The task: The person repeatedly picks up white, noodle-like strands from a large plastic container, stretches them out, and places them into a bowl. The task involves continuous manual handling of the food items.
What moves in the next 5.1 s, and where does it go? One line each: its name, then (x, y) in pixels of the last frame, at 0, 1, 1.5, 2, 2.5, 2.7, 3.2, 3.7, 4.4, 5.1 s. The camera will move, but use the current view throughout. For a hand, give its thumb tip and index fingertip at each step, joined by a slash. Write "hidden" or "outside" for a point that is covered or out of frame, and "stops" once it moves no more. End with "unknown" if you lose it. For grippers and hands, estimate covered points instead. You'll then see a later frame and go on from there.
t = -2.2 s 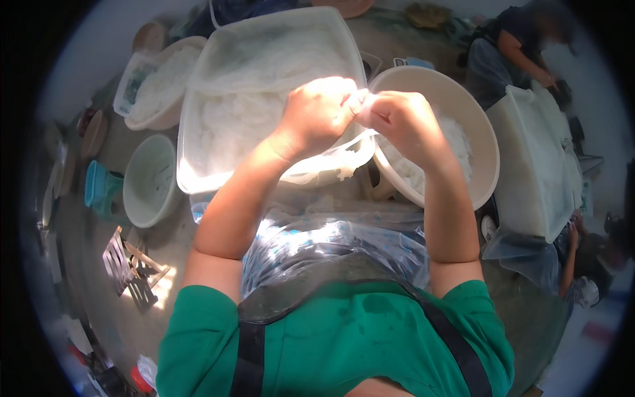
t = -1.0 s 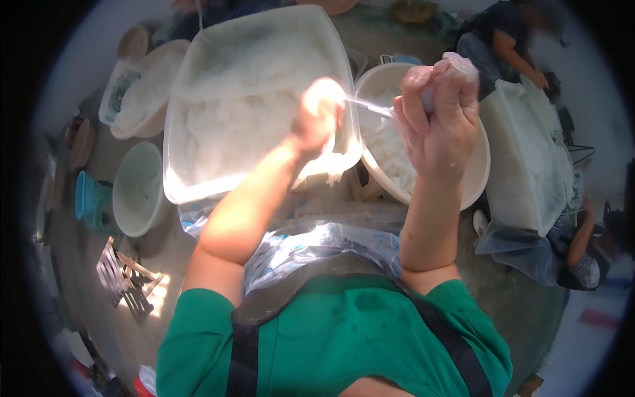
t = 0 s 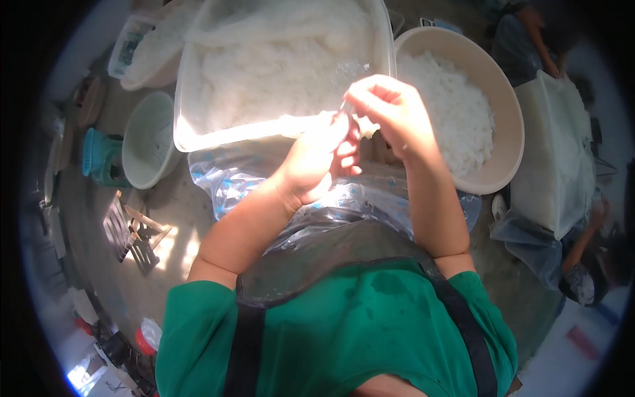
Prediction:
white noodle strand bunch: (345, 109) (415, 61) (511, 73) (452, 39) (517, 37) (454, 64) hidden hidden hidden hidden
white noodle strand bunch: hidden hidden hidden hidden hidden hidden (434, 75) (418, 76) (399, 70) (499, 51)
left hand: (341, 123)/(357, 128) (383, 71)/(383, 101) (457, 96)/(447, 77) (425, 50)/(446, 25) (404, 55)/(408, 73) (424, 21)/(406, 32) (420, 94)/(413, 93) (407, 94)/(402, 93) (399, 67)/(388, 66) (337, 29)/(337, 39)
right hand: (353, 95)/(349, 96) (449, 42)/(413, 35) (591, 94)/(582, 69) (457, 45)/(454, 27) (539, 57)/(524, 46) (432, 62)/(461, 36) (440, 59)/(416, 60) (415, 65)/(412, 64) (395, 85)/(395, 81) (503, 63)/(490, 47)

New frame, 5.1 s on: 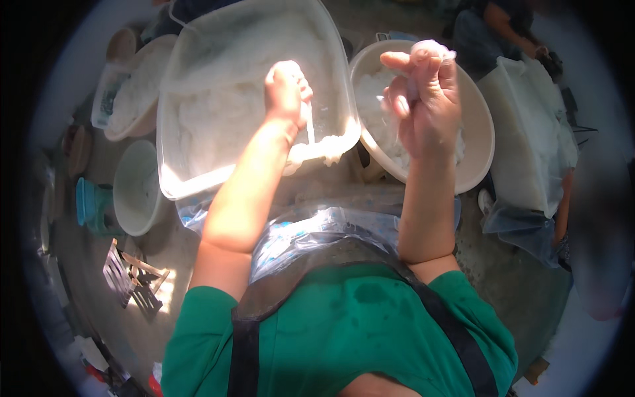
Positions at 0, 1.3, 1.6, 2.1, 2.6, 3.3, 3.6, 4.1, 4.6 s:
white noodle strand bunch: hidden (283, 111) (316, 165) (293, 122) (328, 157) (347, 126) (316, 83) (350, 86) (381, 76)
left hand: (288, 66)/(289, 76) (284, 101)/(294, 120) (320, 165)/(323, 174) (265, 84)/(284, 90) (324, 152)/(330, 158) (349, 133)/(340, 134) (287, 74)/(279, 74) (328, 100)/(333, 118) (370, 100)/(363, 69)
right hand: (436, 64)/(422, 53) (347, 153)/(349, 146) (350, 179)/(351, 172) (352, 149)/(354, 145) (349, 150)/(348, 147) (350, 105)/(350, 75) (324, 83)/(308, 77) (359, 76)/(343, 68) (403, 20)/(406, 17)

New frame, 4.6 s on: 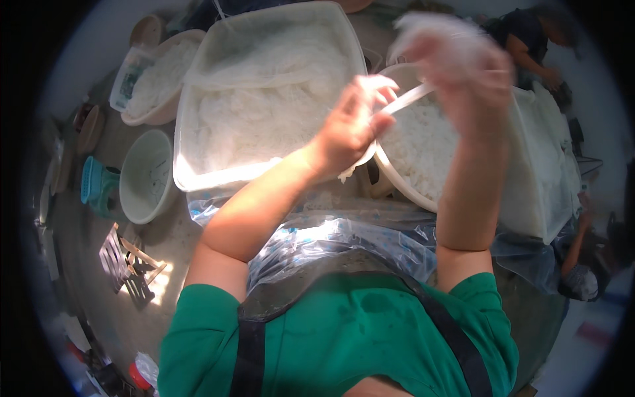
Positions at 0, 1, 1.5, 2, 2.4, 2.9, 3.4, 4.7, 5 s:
white noodle strand bunch: (409, 97) (478, 72) hidden hidden hidden hidden hidden hidden hidden
white noodle strand bunch: hidden hidden (299, 162) (334, 134) (354, 175) (376, 123) (379, 121) hidden hidden
left hand: (396, 117)/(392, 89) (360, 84)/(363, 94) (298, 152)/(303, 160) (334, 134)/(337, 146) (354, 162)/(358, 167) (341, 106)/(334, 98) (360, 121)/(361, 140) (341, 161)/(342, 170) (334, 168)/(338, 174)
right hand: (434, 51)/(436, 48) (484, 79)/(481, 78) (397, 151)/(398, 148) (354, 176)/(359, 175) (359, 184)/(360, 179) (367, 114)/(359, 103) (389, 112)/(375, 100) (353, 175)/(353, 172) (362, 179)/(362, 179)

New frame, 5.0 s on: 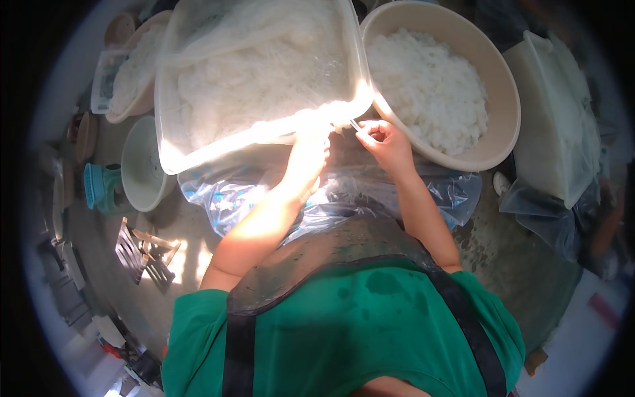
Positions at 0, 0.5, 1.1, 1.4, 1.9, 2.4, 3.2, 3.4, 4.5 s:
white noodle strand bunch: (339, 119) (333, 79) (304, 7) (338, 58) (340, 50) (339, 59) (381, 46) (397, 46) (380, 56)
left hand: (323, 126)/(329, 133) (329, 67)/(334, 81) outside (326, 41)/(320, 36) (350, 58)/(362, 62) (328, 56)/(332, 61) (345, 69)/(357, 55) (343, 93)/(347, 100) (363, 71)/(374, 78)
right hand: (360, 133)/(361, 133) (358, 101)/(358, 76) outside (329, 67)/(315, 52) (339, 35)/(325, 39) (346, 66)/(351, 65) (398, 35)/(387, 30) (437, 20)/(423, 14) (384, 37)/(363, 40)

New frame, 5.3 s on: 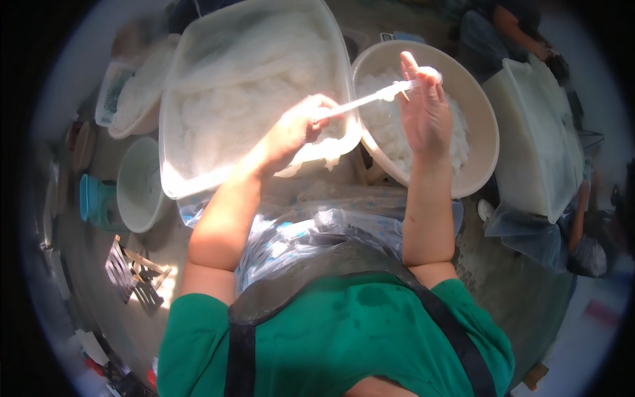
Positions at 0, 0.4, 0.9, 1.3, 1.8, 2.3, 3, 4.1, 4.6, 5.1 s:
white noodle strand bunch: (385, 93) (435, 53) hidden hidden hidden hidden hidden hidden hidden hidden
long white noodle strand bunch: hidden hidden (295, 162) (295, 162) (295, 162) (301, 168) (295, 172) (304, 185) (302, 176) (372, 21)
left hand: (326, 112)/(340, 116) (315, 82)/(320, 87) (358, 225)/(345, 223) (292, 188)/(288, 185) (259, 183)/(267, 175) (276, 184)/(290, 185) (275, 187)/(283, 188) (267, 189)/(282, 182) (248, 184)/(260, 178) (202, 108)/(213, 110)
right hand: (429, 79)/(417, 72) (454, 61)/(447, 56) (377, 122)/(371, 104) (424, 165)/(419, 148) (337, 218)/(340, 207) (292, 174)/(296, 159) (285, 171)/(285, 180) (293, 182)/(293, 175) (297, 169)/(298, 164) outside

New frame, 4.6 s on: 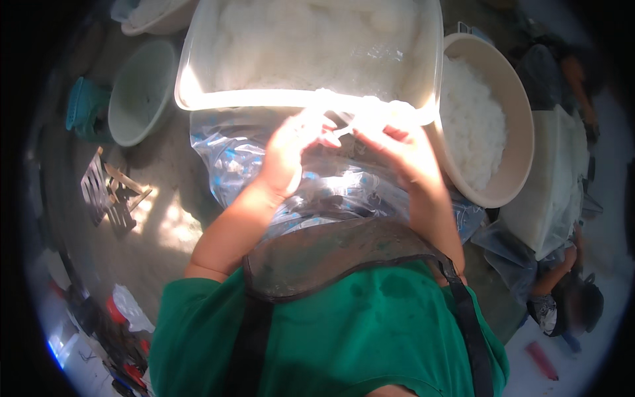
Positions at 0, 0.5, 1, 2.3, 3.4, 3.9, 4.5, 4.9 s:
long white noodle strand bunch: (339, 125) (495, 21) (371, 67) (473, 51) (420, 46) (478, 68) (432, 76) (449, 80)
left hand: (307, 120)/(321, 117) (304, 1)/(318, 12) (391, 62)/(400, 45) (555, 126)/(546, 106) (499, 57)/(473, 44) (465, 97)/(460, 102) (479, 7)/(477, 11) (476, 60)/(472, 95)

